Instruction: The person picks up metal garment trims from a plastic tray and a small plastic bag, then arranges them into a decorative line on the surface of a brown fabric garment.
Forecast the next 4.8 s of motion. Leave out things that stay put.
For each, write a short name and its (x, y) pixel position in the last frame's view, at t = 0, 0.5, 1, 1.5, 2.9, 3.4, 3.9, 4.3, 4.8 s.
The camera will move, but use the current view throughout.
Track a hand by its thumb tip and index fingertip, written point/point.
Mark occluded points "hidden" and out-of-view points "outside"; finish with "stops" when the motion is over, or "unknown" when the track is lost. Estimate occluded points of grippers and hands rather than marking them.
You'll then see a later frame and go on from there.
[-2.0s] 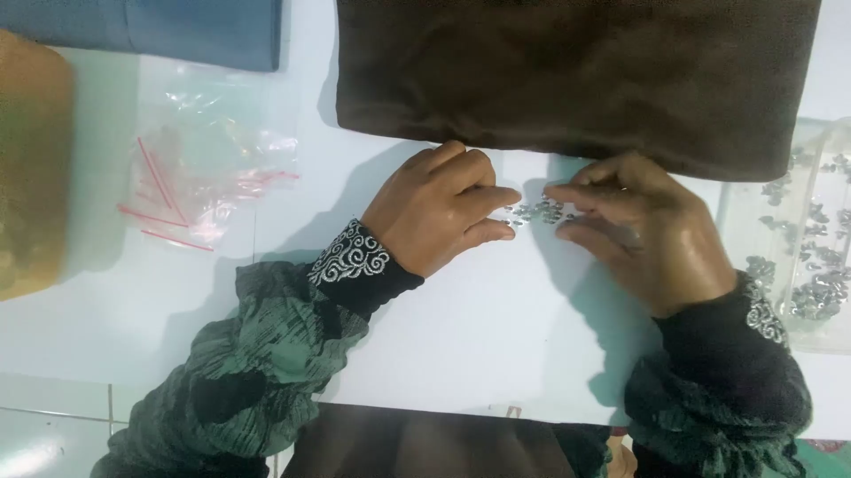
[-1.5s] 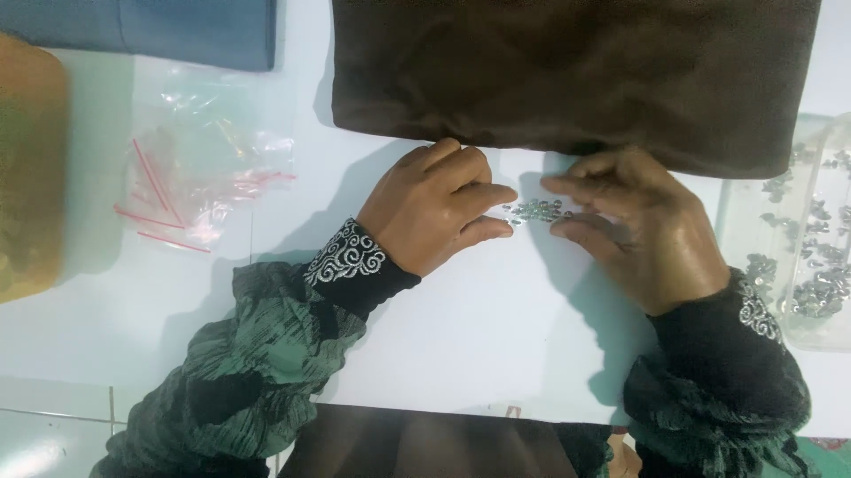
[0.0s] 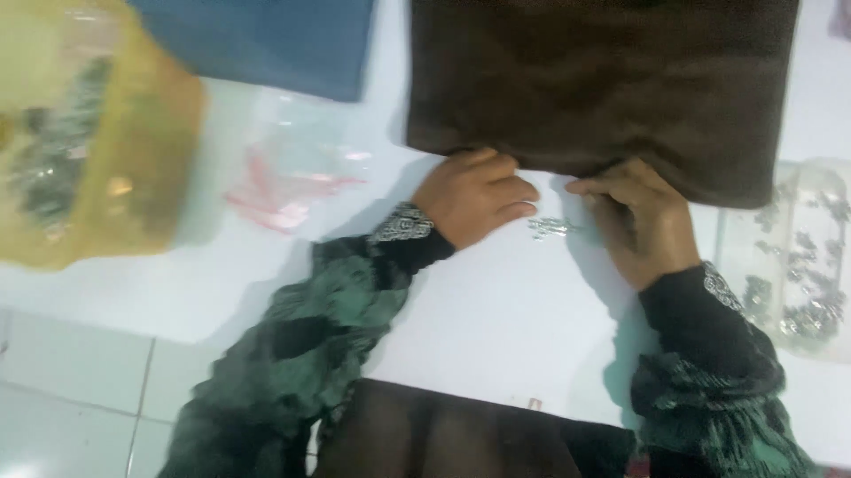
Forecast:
small clear zip bag: hidden hidden hidden (243, 176) (509, 165) (492, 178) (497, 170) (488, 178) (488, 175)
left hand: (539, 212)/(528, 196) (499, 251)/(505, 209) (264, 190)/(230, 143) (258, 192)/(211, 143) (491, 154)/(497, 147) (497, 180)/(481, 172) (489, 167)/(482, 164) (494, 175)/(473, 172) (496, 171)/(484, 171)
right hand: (590, 193)/(578, 187) (585, 204)/(573, 194) (353, 249)/(320, 209) (268, 173)/(262, 170) (525, 176)/(560, 131) (512, 175)/(508, 169) (526, 165)/(518, 161) (503, 186)/(501, 183) (477, 210)/(490, 184)

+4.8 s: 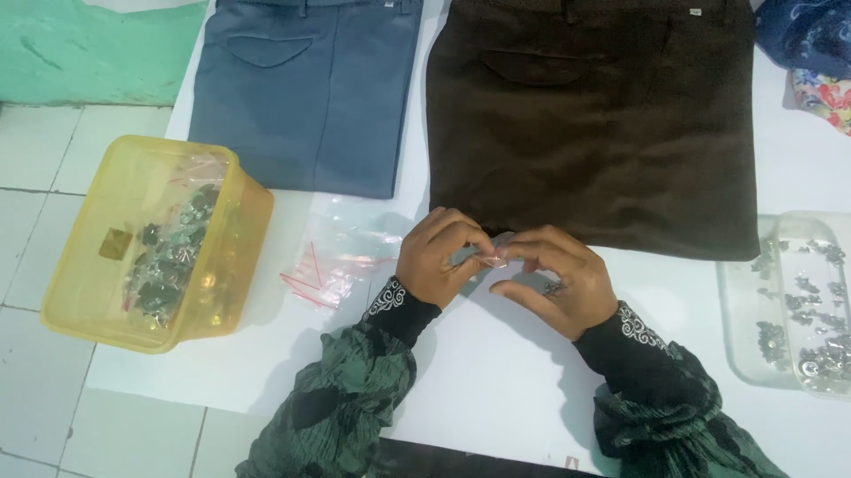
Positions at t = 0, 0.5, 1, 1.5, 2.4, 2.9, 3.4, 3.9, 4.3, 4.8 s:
small clear zip bag: (497, 252) (506, 244) (489, 262) (485, 262) (480, 267) (464, 245) (486, 274) (502, 279) (499, 277) (495, 275)
left hand: (503, 249)/(493, 249) (488, 237)/(484, 242) (510, 274)/(506, 205) (492, 254)/(502, 231) (495, 255)/(497, 244) (496, 250)/(489, 236) (523, 290)/(516, 270) (539, 297)/(529, 276) (535, 296)/(526, 277) (534, 286)/(526, 271)
right hand: (492, 281)/(499, 259) (506, 262)/(515, 248) (484, 282)/(501, 285) (488, 281)/(481, 276) (484, 275)/(482, 278) (549, 235)/(533, 230) (553, 316)/(538, 302) (573, 296)/(558, 294) (580, 285)/(562, 287) (576, 308)/(584, 294)

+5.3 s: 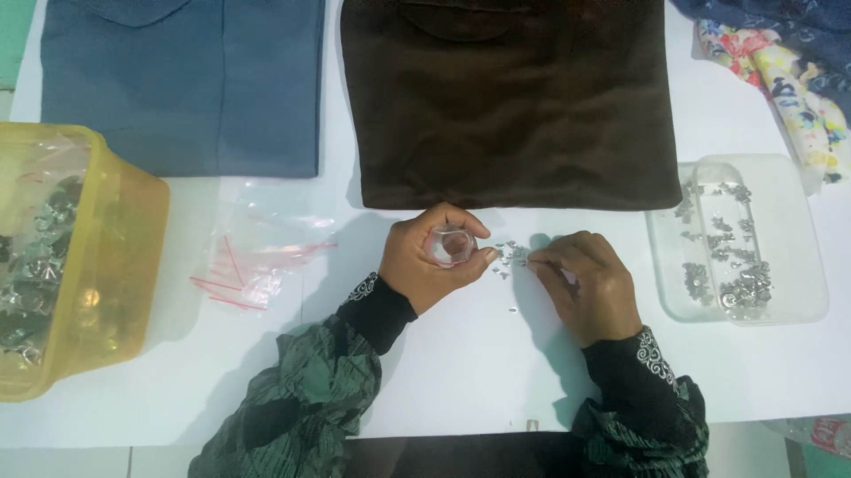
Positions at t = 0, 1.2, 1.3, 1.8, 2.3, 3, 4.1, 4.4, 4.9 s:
right hand: (537, 258)/(534, 256) (504, 233)/(506, 235) (525, 234)/(522, 229) (512, 256)/(506, 251) (522, 249)/(512, 247) (524, 244)/(520, 239) (525, 236)/(529, 226) (499, 264)/(494, 239) (511, 249)/(502, 249)

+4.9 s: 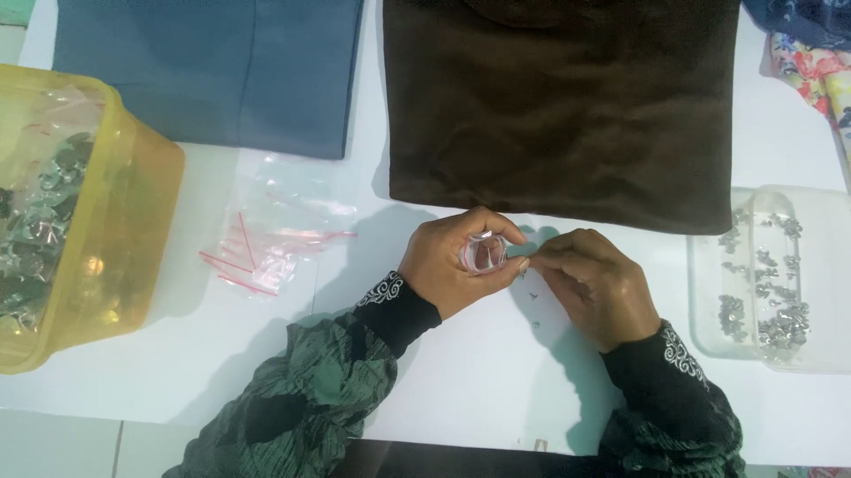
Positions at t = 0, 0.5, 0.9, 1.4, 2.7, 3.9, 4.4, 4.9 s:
small clear zip bag: (484, 252) (499, 274) (507, 281) (474, 241) (507, 278) (491, 258) (508, 278) (485, 249)
bunch of small silver trims: (527, 268) (554, 270) (515, 283) (522, 271) hidden hidden hidden hidden
left hand: (523, 267)/(515, 246) (528, 284)/(526, 265) (532, 291)/(516, 271) (516, 254)/(507, 233) (533, 288)/(528, 265) (526, 275)/(523, 250) (533, 292)/(533, 266) (526, 265)/(517, 243)
right hand: (539, 261)/(530, 260) (556, 267)/(559, 252) (531, 287)/(529, 283) (514, 302)/(518, 251) (539, 291)/(531, 288) (546, 268)/(536, 270) (531, 295)/(527, 293) (517, 272)/(508, 269)

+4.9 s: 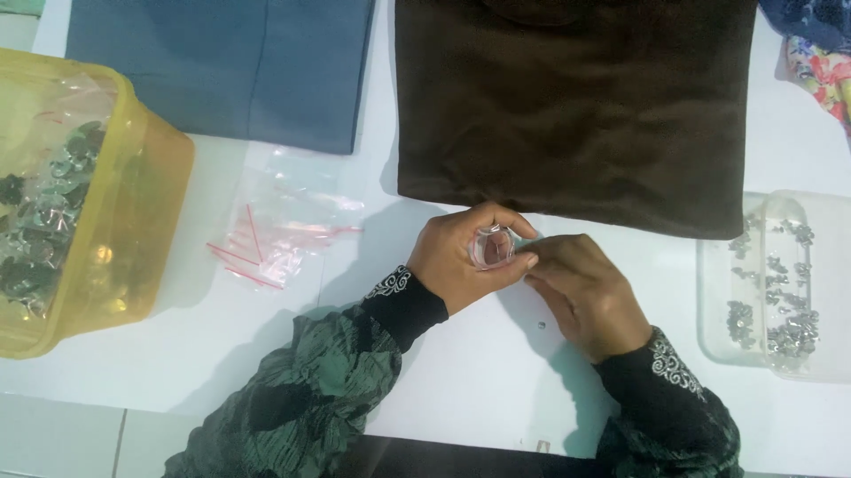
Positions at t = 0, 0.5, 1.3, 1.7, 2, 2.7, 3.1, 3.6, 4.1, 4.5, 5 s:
small clear zip bag: (492, 247) (501, 260) (492, 248) (491, 250) (493, 251) (495, 254) (502, 267) (514, 278) (496, 250) (515, 275) (518, 273)
left hand: (533, 265)/(525, 242) (533, 277)/(532, 250) (525, 264)/(523, 238) (524, 263)/(523, 239) (529, 265)/(527, 241) (529, 267)/(530, 245) (530, 281)/(536, 254) (536, 296)/(545, 260) (536, 267)/(532, 237) (544, 293)/(550, 258) (540, 300)/(550, 245)
right hand: (524, 272)/(515, 268) (552, 265)/(537, 263) (537, 282)/(526, 275) (555, 283)/(546, 284) (557, 279)/(552, 282) (557, 281)/(550, 284) (560, 279)/(551, 274) (544, 303)/(541, 293) (545, 332)/(541, 332) (552, 294)/(554, 291) (521, 295)/(526, 285)

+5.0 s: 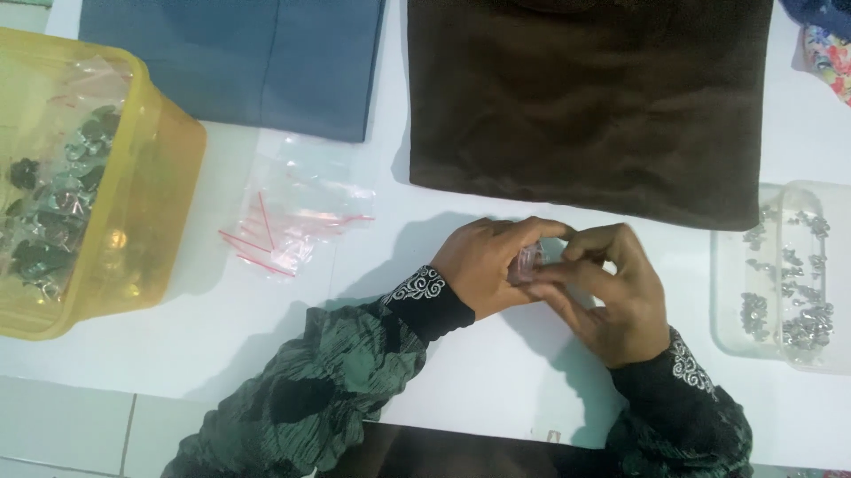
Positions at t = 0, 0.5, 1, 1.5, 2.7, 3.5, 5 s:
small clear zip bag: (528, 263) (550, 235) (547, 215) (530, 246) (563, 219) (534, 244) (561, 221)
bunch of small silver trims: hidden hidden (504, 247) (512, 268) hidden (514, 269) (550, 261)
left hand: (550, 291)/(561, 235) (549, 267)/(558, 230) (546, 262)/(553, 218) (542, 222)/(538, 223) (557, 249)/(554, 210) (533, 220)/(538, 212) (546, 274)/(544, 235)
right hand: (531, 284)/(536, 274) (592, 217)/(604, 209) (596, 197)/(609, 187) (552, 237)/(550, 231) (549, 238)/(542, 230) (561, 233)/(558, 234) (580, 216)/(572, 229)

